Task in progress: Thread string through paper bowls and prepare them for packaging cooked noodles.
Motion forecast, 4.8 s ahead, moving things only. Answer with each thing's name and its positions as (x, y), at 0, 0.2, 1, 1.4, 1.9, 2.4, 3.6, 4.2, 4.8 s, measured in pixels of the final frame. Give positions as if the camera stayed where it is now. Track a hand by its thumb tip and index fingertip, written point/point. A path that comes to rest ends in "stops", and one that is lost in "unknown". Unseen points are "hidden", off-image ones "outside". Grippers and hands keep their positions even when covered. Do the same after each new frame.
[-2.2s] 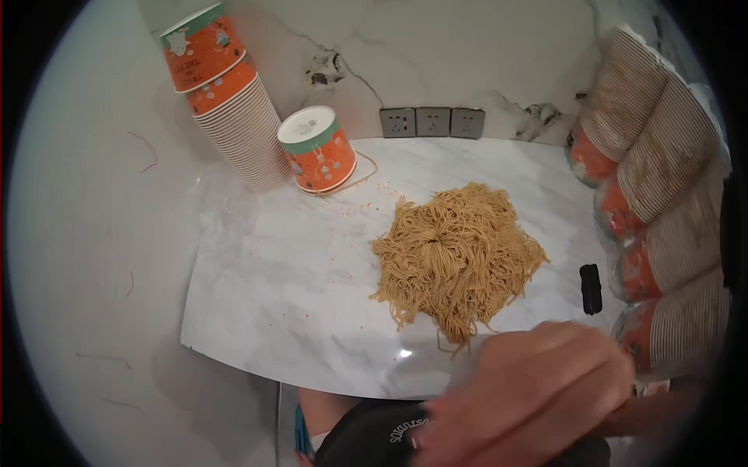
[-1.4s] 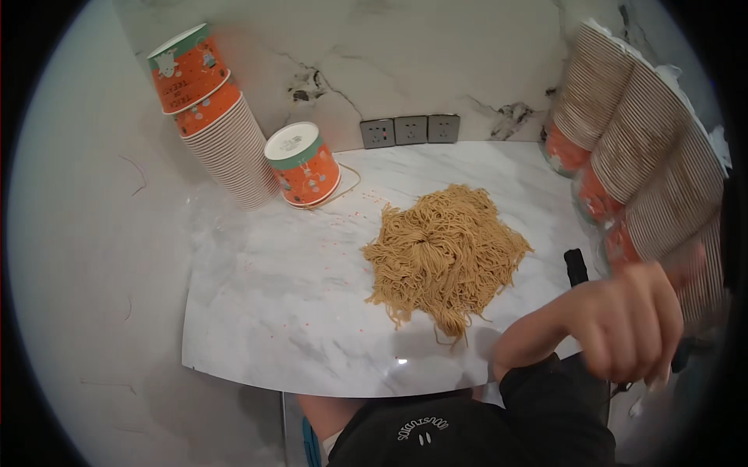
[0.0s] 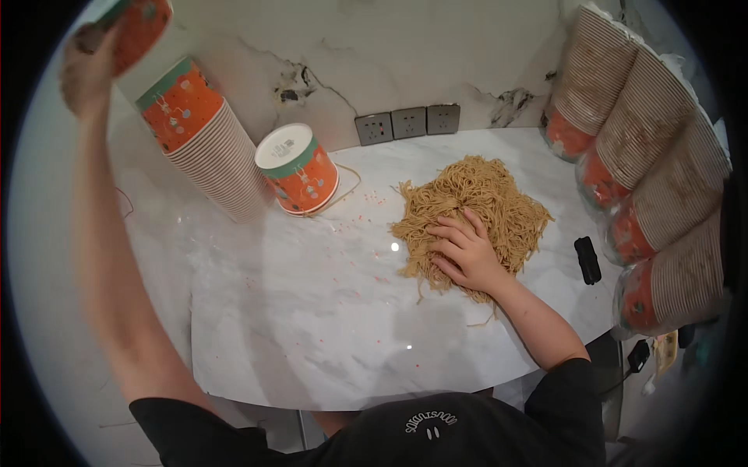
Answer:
orange paper bowl with green base: (131, 30) (151, 66) (334, 278) (300, 302) (300, 302) (300, 302) (350, 267) (348, 272) (328, 292)
single tan string: hidden hidden (373, 164) (384, 321) (391, 371) (392, 371) (381, 271) (384, 273) (393, 285)
right hand: (432, 262)/(433, 250) (444, 259)/(443, 255) (401, 104)/(386, 98) (394, 320)/(390, 316) (406, 371)/(399, 365) (400, 382)/(387, 372) (396, 276)/(390, 268) (400, 284)/(392, 276) (389, 287)/(382, 278)

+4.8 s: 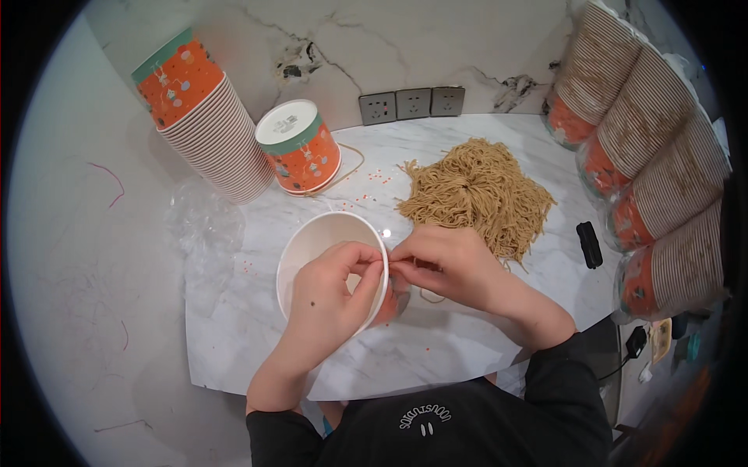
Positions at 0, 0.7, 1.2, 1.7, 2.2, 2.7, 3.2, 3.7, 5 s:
orange paper bowl with green base: (342, 274) (322, 297) (370, 343) (381, 353) (376, 352) (394, 335) (400, 335) (402, 336) (397, 349)
single tan string: (409, 266) (383, 271) (366, 273) (372, 280) (380, 288) (388, 249) (389, 244) (391, 262) (380, 271)
left hand: (377, 269)/(377, 259) (359, 273)/(356, 256) (351, 268)/(346, 265) (357, 258)/(378, 272) (368, 269)/(374, 266) (370, 251)/(380, 234) (368, 259)/(381, 248) (376, 262)/(382, 253) (372, 263)/(376, 242)
right hand: (404, 268)/(398, 259) (382, 297)/(377, 267) (380, 284)/(376, 271) (381, 298)/(379, 292) (388, 298)/(385, 290) (393, 259)/(396, 257) (402, 240)/(399, 236) (398, 258)/(394, 249) (394, 285)/(393, 280)

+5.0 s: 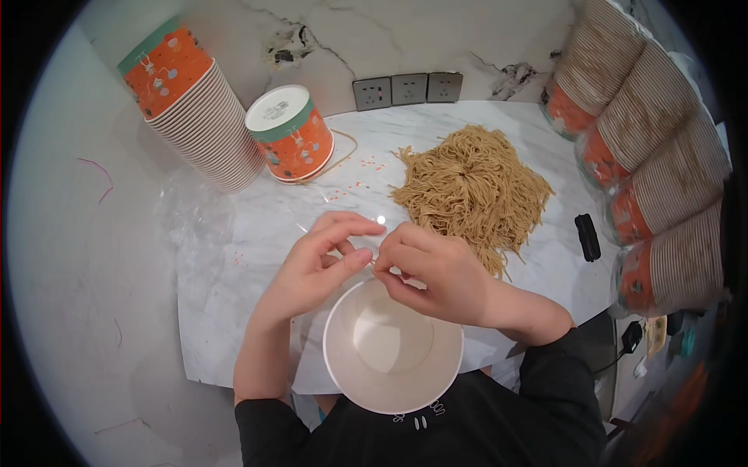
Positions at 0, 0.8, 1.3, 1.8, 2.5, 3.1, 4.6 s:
single tan string: (375, 262) hidden hidden (371, 286) (364, 286) (377, 257) (377, 255)
left hand: (366, 254)/(370, 231) (370, 289)/(372, 288) (372, 288)/(370, 291) (362, 300)/(360, 298) (354, 290)/(352, 278) (366, 260)/(366, 250) (369, 253)/(358, 251)
right hand: (389, 276)/(388, 271) (392, 291)/(388, 286) (393, 296)/(388, 288) (387, 302)/(386, 296) (383, 301)/(379, 291) (389, 266)/(387, 258) (385, 254)/(383, 249)

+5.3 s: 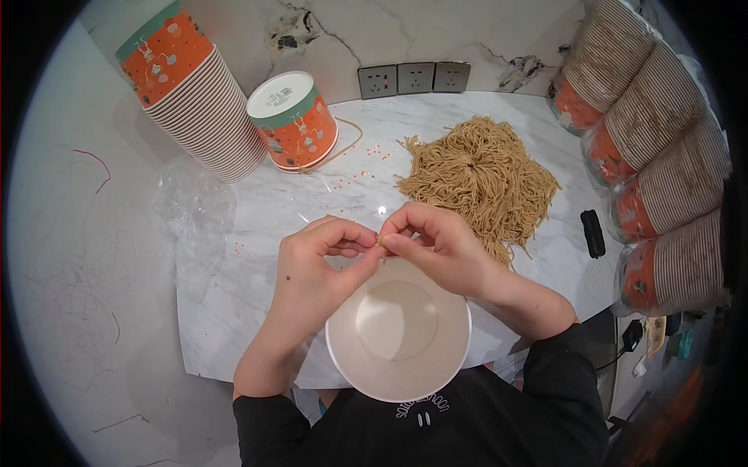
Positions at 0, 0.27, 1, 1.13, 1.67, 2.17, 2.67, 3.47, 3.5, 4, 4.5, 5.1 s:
orange paper bowl with green base: (399, 330) (401, 327) (403, 326) (403, 325) (403, 326) (404, 327) (400, 332) (399, 343) (400, 343) (397, 337) (394, 344) (387, 348)
single tan string: (381, 244) (383, 248) (384, 250) (384, 251) (375, 251) (378, 251) (369, 256) (375, 257) (376, 258) (377, 250) (368, 243) (361, 244)
left hand: (372, 251)/(370, 241) (371, 250)/(372, 240) (381, 252)/(375, 244) (381, 252)/(376, 245) (367, 239)/(367, 241) (369, 244)/(370, 235) (358, 238)/(359, 244) (364, 237)/(355, 219) (364, 236)/(354, 220) (374, 227)/(361, 221) (361, 209)/(351, 205) (349, 207)/(334, 209)
right hand: (388, 241)/(385, 241) (389, 244)/(388, 239) (392, 244)/(390, 243) (390, 245)/(388, 241) (388, 262)/(391, 254) unknown

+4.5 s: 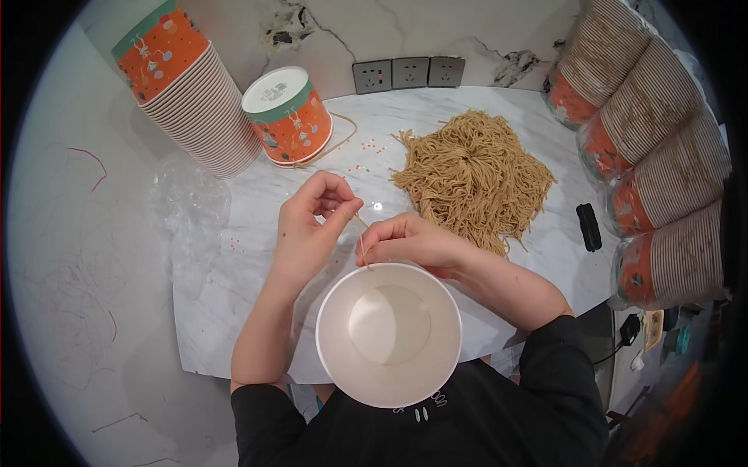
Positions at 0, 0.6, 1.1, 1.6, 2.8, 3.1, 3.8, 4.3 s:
orange paper bowl with green base: (389, 334) (382, 338) (338, 274) (338, 274) (338, 274) (335, 251) (378, 244) (377, 242)
single tan string: (362, 236) (356, 237) (345, 178) (393, 245) (382, 307) (420, 289) (385, 244) (385, 248)
left hand: (356, 201)/(346, 198) (344, 199)/(329, 202) (284, 165)/(280, 166) (396, 299)/(403, 268) (373, 321)/(353, 294) (358, 318)/(372, 288) (362, 274)/(365, 217) (359, 271)/(365, 218)
right hand: (366, 260)/(367, 265) (368, 262)/(357, 268) (421, 188)/(408, 193) (442, 328)/(372, 240) (405, 308)/(395, 303) (438, 285)/(440, 279) (403, 271)/(404, 261) (404, 269)/(397, 261)

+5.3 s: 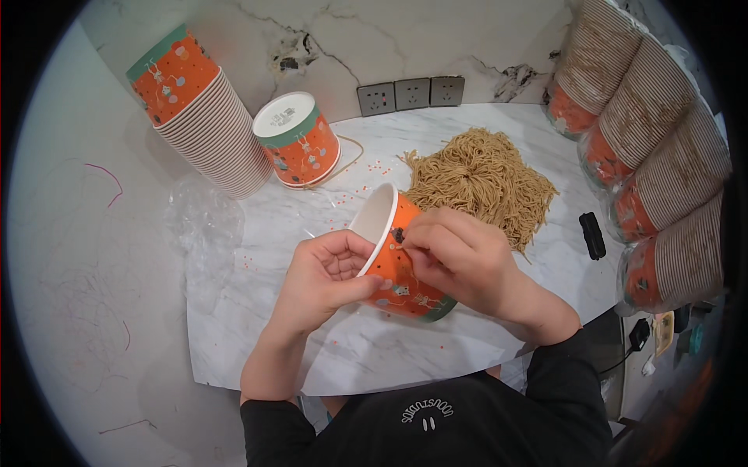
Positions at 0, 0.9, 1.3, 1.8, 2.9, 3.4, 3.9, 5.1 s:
orange paper bowl with green base: (397, 255) (392, 274) (390, 280) (395, 291) (410, 333) (406, 340) (406, 334) (400, 343)
single tan string: (396, 246) (393, 255) (393, 257) hidden (376, 266) (375, 275) (381, 265) (383, 276)
left hand: (379, 282)/(378, 258) (373, 261)/(379, 243) (380, 269)/(382, 262) (382, 268)/(381, 256) (367, 269)/(367, 264) (358, 276)/(359, 262) (369, 267)/(362, 261) (377, 270)/(381, 268)
right hand: (417, 254)/(415, 241) (410, 265)/(408, 254) (418, 264)/(411, 255) (425, 275)/(418, 250) (397, 278)/(389, 269) (395, 277)/(392, 272) (389, 265)/(388, 258) (388, 285)/(394, 277)

